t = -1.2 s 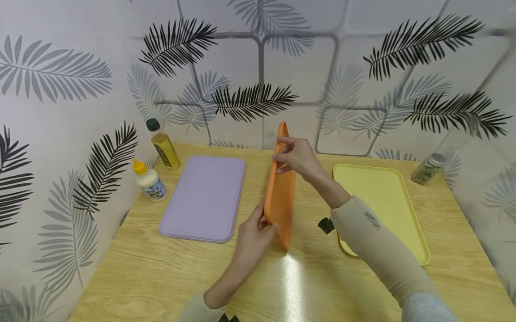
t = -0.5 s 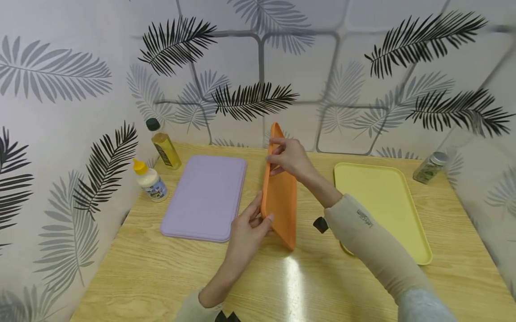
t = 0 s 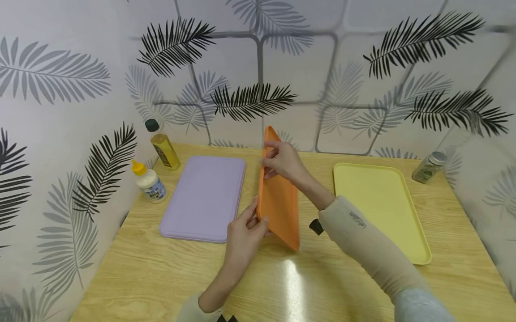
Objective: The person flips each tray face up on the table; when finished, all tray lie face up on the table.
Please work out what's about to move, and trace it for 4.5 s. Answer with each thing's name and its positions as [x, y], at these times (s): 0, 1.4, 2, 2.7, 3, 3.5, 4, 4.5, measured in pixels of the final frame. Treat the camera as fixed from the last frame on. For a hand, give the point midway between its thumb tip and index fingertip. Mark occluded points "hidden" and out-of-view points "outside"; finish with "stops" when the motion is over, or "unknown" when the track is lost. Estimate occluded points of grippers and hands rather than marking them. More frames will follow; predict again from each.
orange tray: [280, 192] [276, 196] [282, 202] [289, 211] [291, 206] [290, 201] stops
left hand: [263, 204] [243, 203] [245, 200] [254, 195] [256, 192] [258, 191] stops
right hand: [263, 152] [307, 195] [314, 198] [323, 201] [324, 196] [322, 191] stops

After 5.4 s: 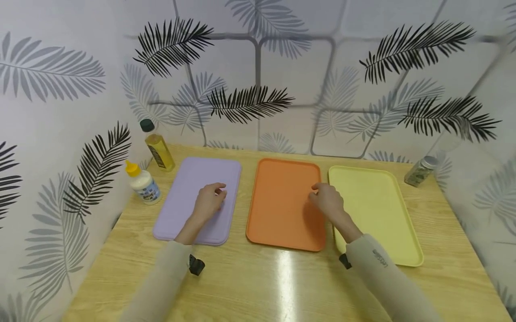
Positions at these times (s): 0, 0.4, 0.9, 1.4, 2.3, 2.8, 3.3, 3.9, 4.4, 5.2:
purple tray: [199, 199] [199, 199] [199, 199] [203, 200] [203, 199] [203, 198] [206, 198] [210, 198] [212, 197] [216, 195]
left hand: [230, 186] [200, 184] [188, 189] [186, 191] [188, 189] [188, 189] [189, 187] [190, 197] [192, 211] [199, 225]
right hand: [309, 188] [279, 187] [240, 192] [232, 193] [233, 192] [238, 190] [239, 185] [241, 183] [241, 180] [243, 174]

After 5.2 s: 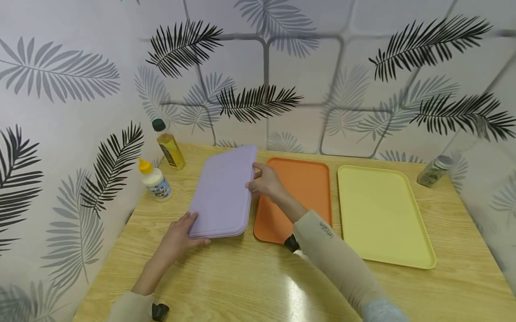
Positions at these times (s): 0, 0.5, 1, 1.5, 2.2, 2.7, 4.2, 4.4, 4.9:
purple tray: [224, 192] [225, 188] [224, 185] [223, 181] [222, 183] [224, 184] [215, 188] [211, 191] [210, 194]
left hand: [208, 222] [209, 221] [209, 222] [211, 220] [214, 214] [214, 207] [188, 205] [181, 204] [174, 206]
right hand: [251, 173] [250, 167] [244, 160] [237, 154] [230, 150] [227, 149] [245, 194] [244, 199] [250, 196]

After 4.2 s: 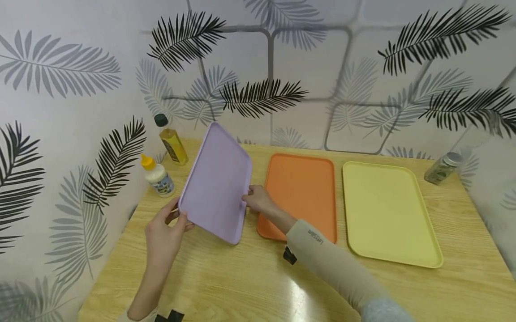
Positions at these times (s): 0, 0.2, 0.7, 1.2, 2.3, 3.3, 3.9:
purple tray: [218, 184] [214, 187] [214, 190] [221, 191] [227, 199] [221, 190] [221, 189]
left hand: [191, 201] [184, 200] [177, 202] [185, 196] [199, 185] [195, 182] [195, 181]
right hand: [248, 190] [248, 196] [254, 192] [262, 190] [267, 193] [256, 183] [255, 185]

